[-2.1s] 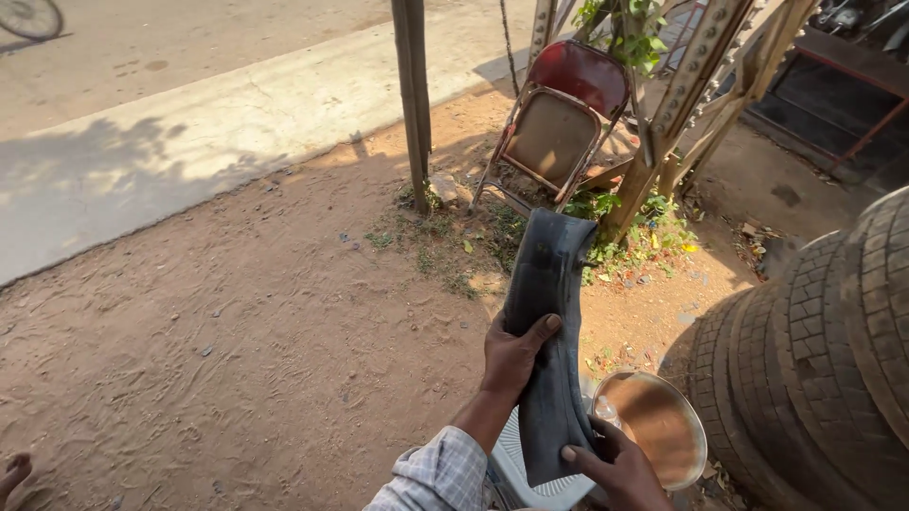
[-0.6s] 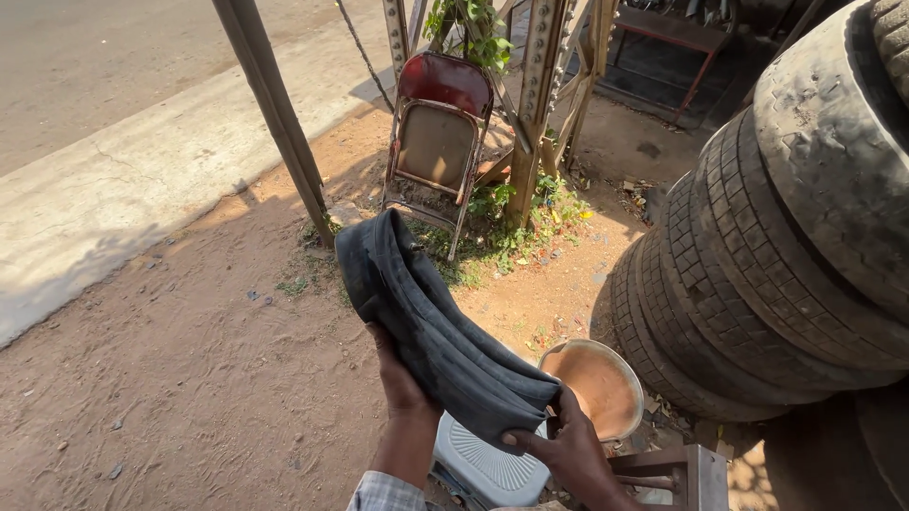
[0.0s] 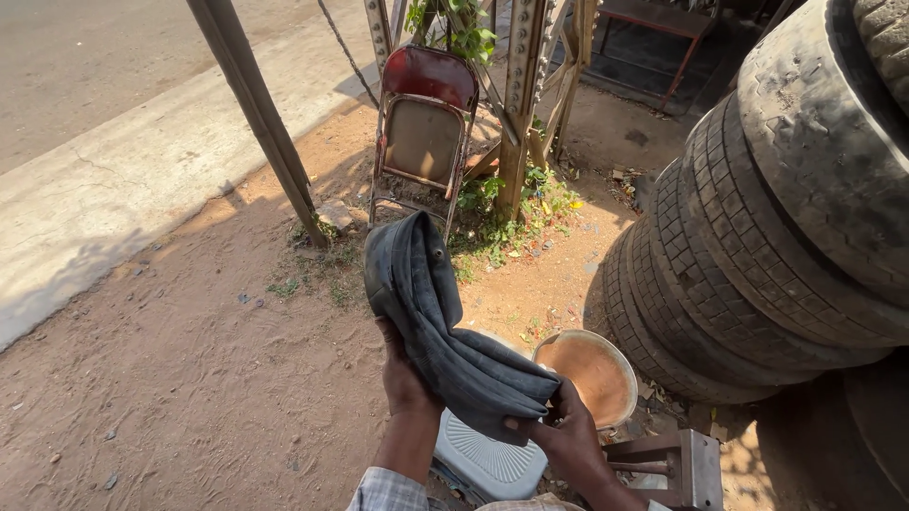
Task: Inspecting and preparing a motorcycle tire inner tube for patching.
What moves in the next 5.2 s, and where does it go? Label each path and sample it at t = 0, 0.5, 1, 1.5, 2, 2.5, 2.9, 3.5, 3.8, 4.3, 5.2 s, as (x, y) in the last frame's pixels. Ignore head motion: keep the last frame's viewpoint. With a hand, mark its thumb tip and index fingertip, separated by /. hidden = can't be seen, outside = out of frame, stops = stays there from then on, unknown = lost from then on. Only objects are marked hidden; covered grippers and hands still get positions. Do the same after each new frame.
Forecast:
black rubber inner tube: (443, 343) (449, 351) (457, 353) (465, 355) (462, 345) (449, 355) (505, 369) (528, 378) (527, 377) (543, 387) (528, 404)
left hand: (376, 327)/(417, 305) (384, 327)/(424, 314) (394, 326)/(433, 318) (406, 328)/(441, 318) (381, 328)/(427, 302) (363, 334)/(404, 303) (424, 340)/(471, 313) (444, 326)/(502, 315) (470, 337)/(534, 344) (495, 341)/(524, 358) (505, 354)/(533, 372)
right hand: (511, 422)/(529, 381) (521, 409)/(534, 378) (525, 398)/(532, 378) (534, 388)/(538, 368) (576, 372)/(576, 349) (558, 392)/(561, 402) (623, 348)/(566, 329) (613, 326)/(563, 318) (575, 329)/(542, 333) (569, 339)/(535, 343) (540, 362)/(521, 363)

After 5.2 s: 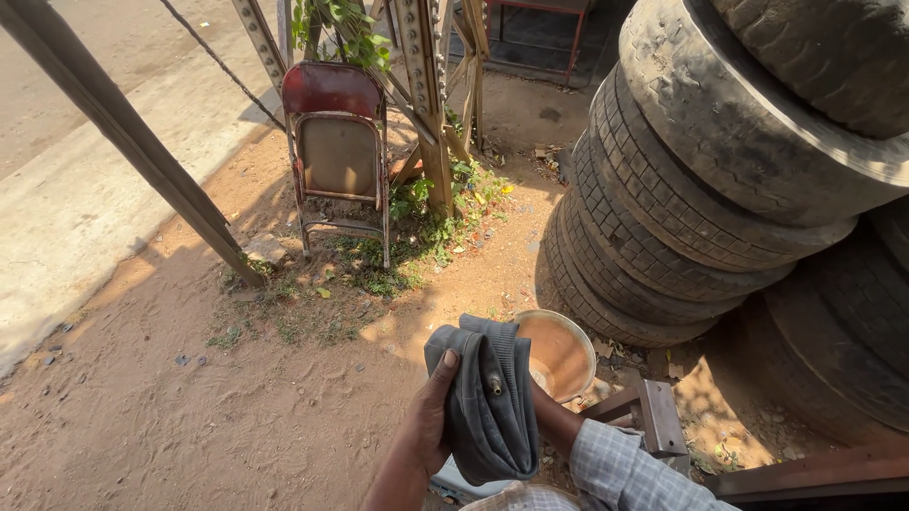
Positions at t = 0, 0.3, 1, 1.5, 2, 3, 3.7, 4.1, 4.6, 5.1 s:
black rubber inner tube: (486, 397) (490, 403) (449, 391) (459, 407) (455, 415) (454, 423) (459, 425) (461, 425) (459, 423) (441, 419)
small metal valve tool: hidden hidden hidden hidden hidden (508, 369) (497, 374) (491, 377) (490, 376) (473, 377)
left hand: (449, 357)/(482, 366) (457, 361)/(489, 374) (434, 358)/(449, 357) (454, 381)/(457, 366) (450, 377)/(446, 369) (436, 371)/(445, 379) (437, 371)/(449, 381) (442, 370)/(449, 383) (435, 371)/(449, 383) (414, 368)/(427, 376)
right hand: (491, 354)/(474, 359) (488, 362)/(474, 349) (516, 326)/(479, 361) (478, 380)/(471, 372) (469, 374)/(463, 379) (508, 337)/(492, 345) (504, 339)/(482, 334) (500, 340)/(478, 336) (482, 357)/(483, 351) (485, 380)/(482, 369)

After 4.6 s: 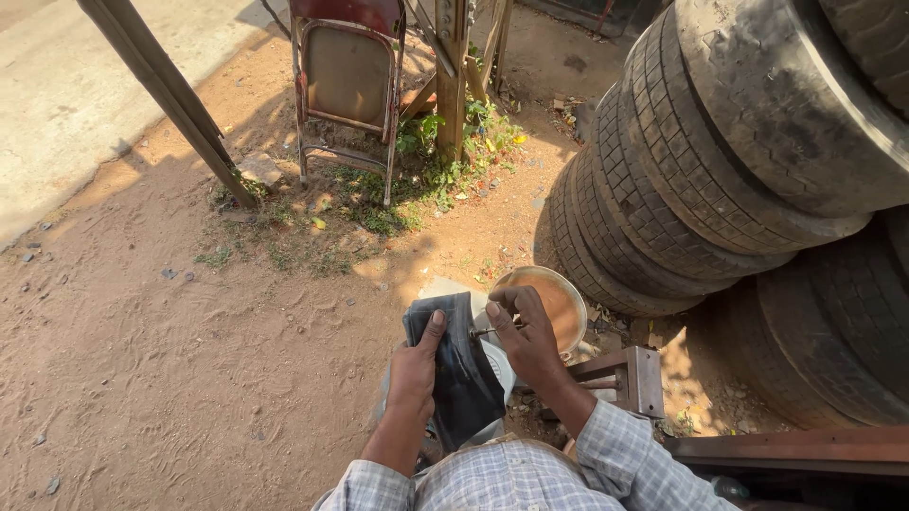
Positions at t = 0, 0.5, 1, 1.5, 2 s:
black rubber inner tube: (457, 369) (439, 363) (442, 366) (444, 368) (434, 371)
small metal valve tool: (497, 326) (479, 326) stops
left hand: (439, 315)/(450, 329) (417, 310)/(429, 320) (425, 313)/(436, 327) (427, 316)/(436, 333) (410, 324)/(421, 341)
right hand: (491, 307)/(492, 301) (491, 330)/(488, 319) (488, 313)/(515, 335) (494, 327)/(500, 328) (492, 334)/(488, 326)

